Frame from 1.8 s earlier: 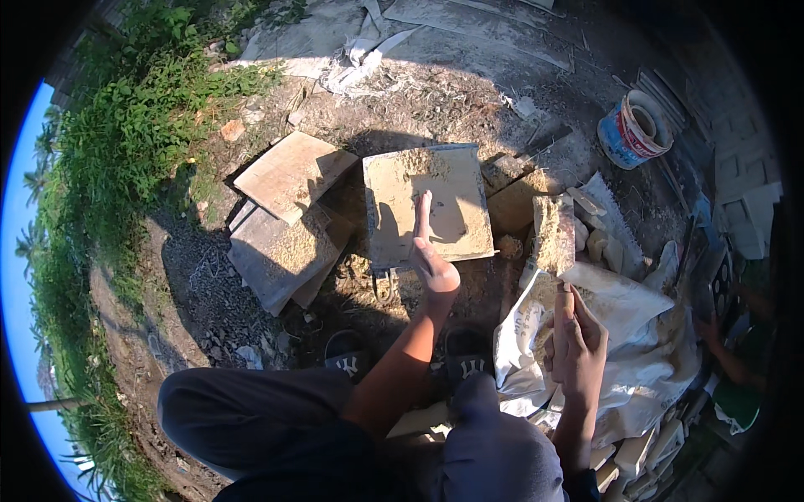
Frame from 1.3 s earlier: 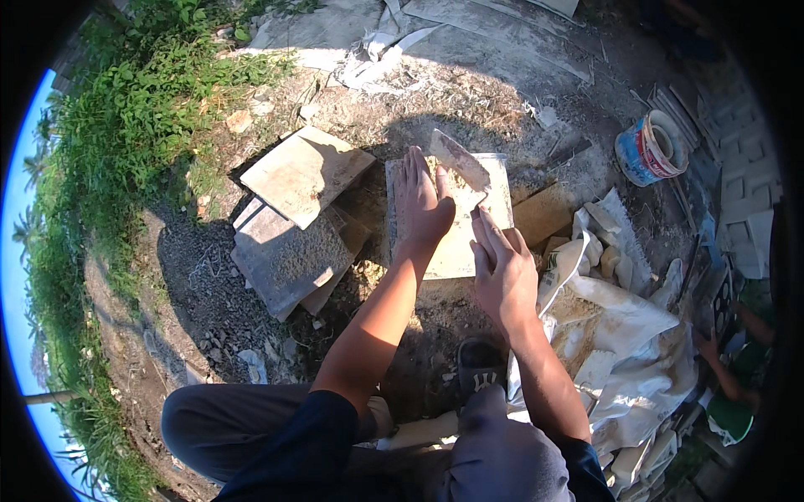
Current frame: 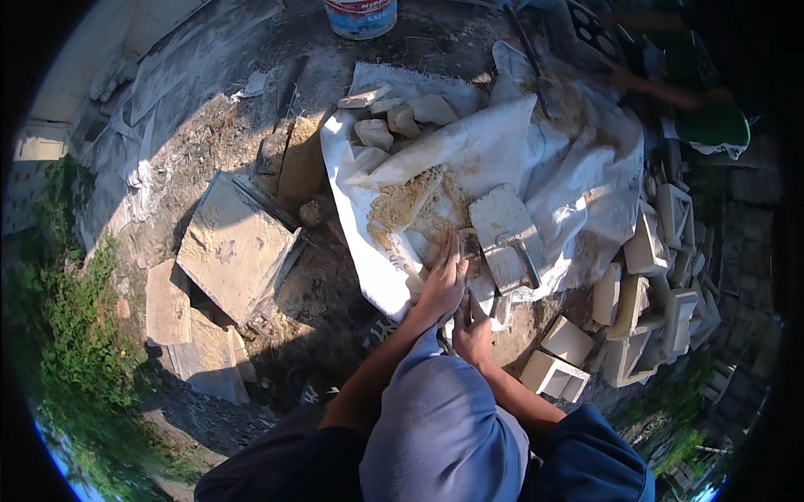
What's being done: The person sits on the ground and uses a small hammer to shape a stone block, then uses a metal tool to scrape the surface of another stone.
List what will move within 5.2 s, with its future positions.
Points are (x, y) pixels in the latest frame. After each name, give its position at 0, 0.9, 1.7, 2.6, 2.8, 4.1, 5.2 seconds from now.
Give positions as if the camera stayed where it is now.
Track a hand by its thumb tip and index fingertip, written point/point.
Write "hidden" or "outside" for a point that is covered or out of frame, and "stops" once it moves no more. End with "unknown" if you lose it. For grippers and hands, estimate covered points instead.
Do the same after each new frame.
wooden-handled metal trowel: (476, 282) (244, 206) (370, 175) (435, 256) (435, 256) hidden hidden
rectangular plastering float: (505, 237) (505, 237) (505, 237) (508, 226) (333, 203) (248, 239) (249, 213)
left hand: (466, 261)/(454, 235) (205, 231)/(196, 214) (243, 175)/(217, 165) (214, 292)/(213, 285) (207, 284)/(202, 272) (195, 311)/(196, 281) (237, 214)/(216, 202)
right hand: (460, 308)/(470, 291) (286, 242)/(283, 212) (389, 239)/(397, 204) (505, 203)/(511, 186) (344, 195)/(327, 172) (247, 231)/(254, 220) (243, 225)/(242, 217)

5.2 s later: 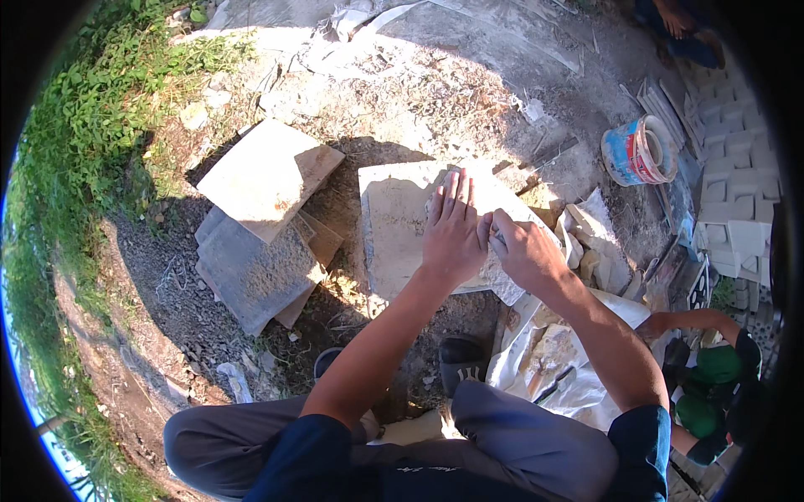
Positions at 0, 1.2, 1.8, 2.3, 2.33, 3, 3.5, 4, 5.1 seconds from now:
rectangular plastering float: (500, 232) (531, 228) (525, 234) (524, 228) (517, 226) (475, 214) (523, 238) (544, 274) (540, 311)
left hand: (483, 215)/(469, 178) (524, 212)/(500, 173) (515, 224)/(492, 185) (518, 213)/(500, 175) (503, 211)/(483, 173) (464, 200)/(438, 167) (529, 224)/(505, 181) (573, 252)/(567, 200) (569, 295)/(568, 245)
right hand: (493, 238)/(491, 227) (534, 233)/(533, 220) (522, 245)/(521, 231) (530, 234)/(526, 223) (516, 232)/(513, 220) (486, 227)/(484, 213) (534, 247)/(534, 237) (544, 282)/(548, 300) (540, 325)/(542, 339)

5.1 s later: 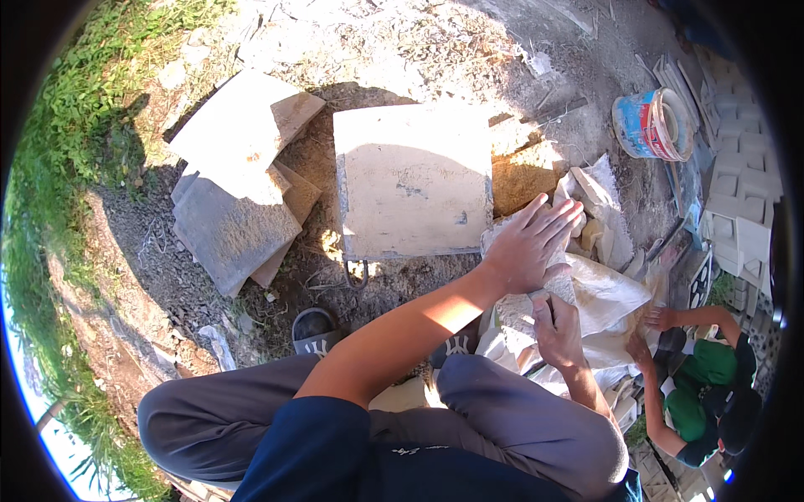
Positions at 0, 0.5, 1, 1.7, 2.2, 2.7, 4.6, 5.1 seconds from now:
rectangular plastering float: (538, 282) (512, 240) (517, 233) (503, 194) (555, 203) (522, 200) (499, 206) (534, 234)
left hand: (572, 268)/(574, 213) (554, 211)/(552, 153) (556, 204)/(555, 147) (544, 169)/(545, 118) (577, 196)/(585, 143) (536, 185)/(545, 134) unknown
right hand: (536, 297)/(537, 313) (518, 248)/(523, 264) (523, 242)/(532, 263) (505, 196)/(510, 217) (556, 208)/(555, 231) (524, 201)/(526, 219) (510, 207)/(513, 229) (533, 228)/(539, 254)

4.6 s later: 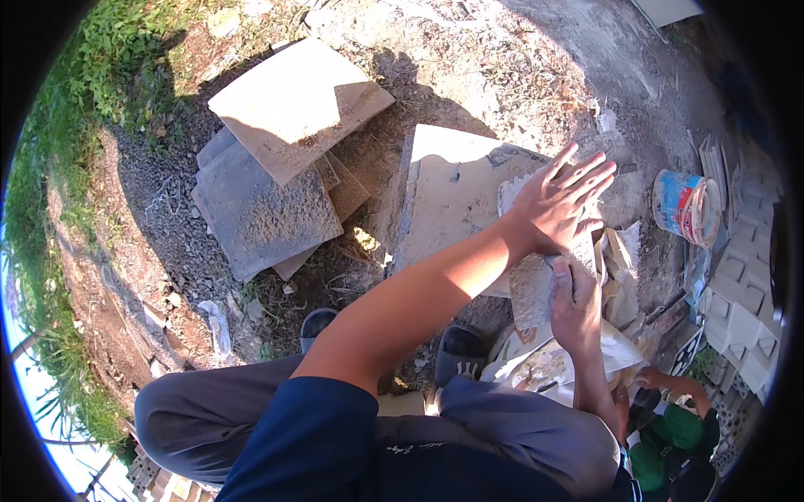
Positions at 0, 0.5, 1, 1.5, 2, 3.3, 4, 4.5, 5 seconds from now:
rectangular plastering float: (548, 260) (568, 290) (576, 277) (579, 303) (501, 283) (562, 334) (559, 304) (575, 301) (555, 269)
right hand: (559, 264)/(553, 283) (572, 287)/(568, 309) (591, 268)/(580, 286) (594, 302)/(583, 319) (504, 299)/(503, 306) (565, 338)/(562, 350) (577, 303)/(571, 323) (597, 299)/(586, 317) (564, 271)/(560, 280)

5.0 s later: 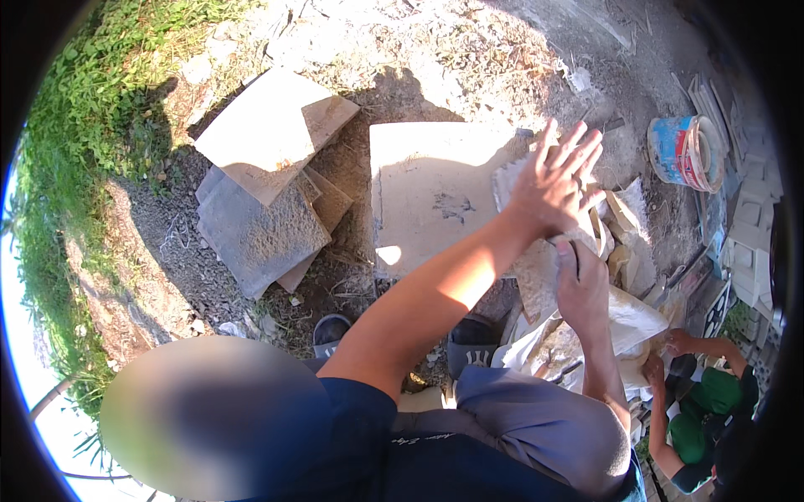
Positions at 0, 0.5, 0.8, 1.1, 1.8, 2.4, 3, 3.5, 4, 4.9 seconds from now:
rectangular plastering float: (546, 242) (512, 211) (617, 268) (597, 299) (598, 390) (576, 387) (576, 388) (570, 391) stops
white woven sack: (572, 339) (572, 339) (572, 339) (572, 339) (572, 339) (572, 339) (605, 356) (605, 347) (605, 338) (590, 336)
left hand: (592, 194)/(591, 142) (553, 159)/(548, 109) (666, 244)/(676, 195) (589, 293)/(610, 252) (513, 305)/(539, 284) (514, 319)/(544, 296) (522, 307)/(518, 296) (518, 286)/(526, 268) (538, 292)/(519, 282) (523, 283)/(509, 277)
right hand: (552, 242)/(552, 253) (512, 221)/(513, 223) (627, 270)/(612, 286) (597, 312)/(587, 333) (586, 379)/(574, 388) (543, 362)/(557, 360) (546, 356)/(566, 354) (535, 333)/(559, 337) (544, 321)/(574, 326) (592, 312)/(602, 305)

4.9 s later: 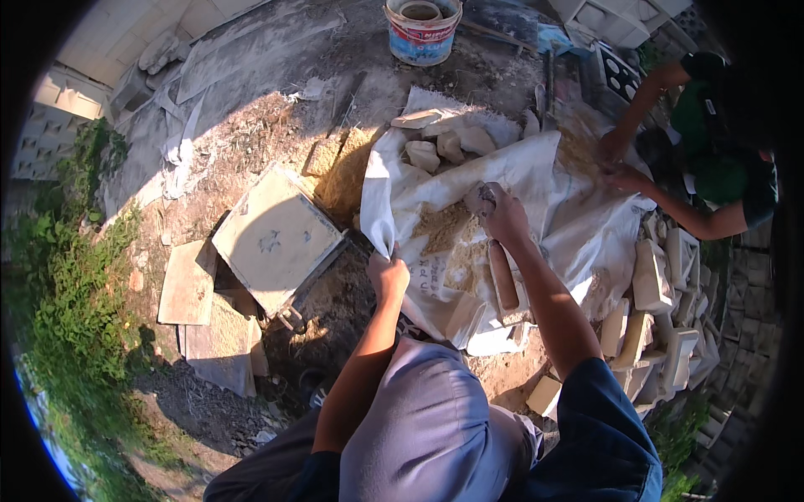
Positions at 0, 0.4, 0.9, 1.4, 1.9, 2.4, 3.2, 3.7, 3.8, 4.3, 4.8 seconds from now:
wooden-handled metal trowel: (492, 238) (474, 259) (464, 261) (487, 233) (361, 199) (294, 242) (521, 259) (499, 264) (495, 263) (490, 263) (488, 262)
white woven sack: (484, 220) (490, 203) (492, 208) (477, 216) (477, 216) (477, 216) (477, 216) (477, 216) (477, 216) (483, 218) (488, 219)
left hand: (398, 243)/(392, 251) (418, 226)/(415, 232) (420, 232)/(418, 233) (390, 242)/(352, 226) (238, 271)/(240, 247) (233, 240)/(239, 218) (368, 250)/(331, 220) (401, 257)/(353, 250) (395, 254)/(353, 253) (392, 253)/(380, 253) (424, 230)/(417, 224)
right hand: (485, 203)/(489, 190) (469, 219)/(473, 207) (459, 222)/(465, 212) (483, 209)/(480, 195) (325, 168)/(324, 154) (267, 205)/(256, 191) (520, 214)/(528, 200) (514, 234)/(519, 216) (509, 235)/(514, 220) (494, 227)/(497, 220) (495, 226)/(503, 224)

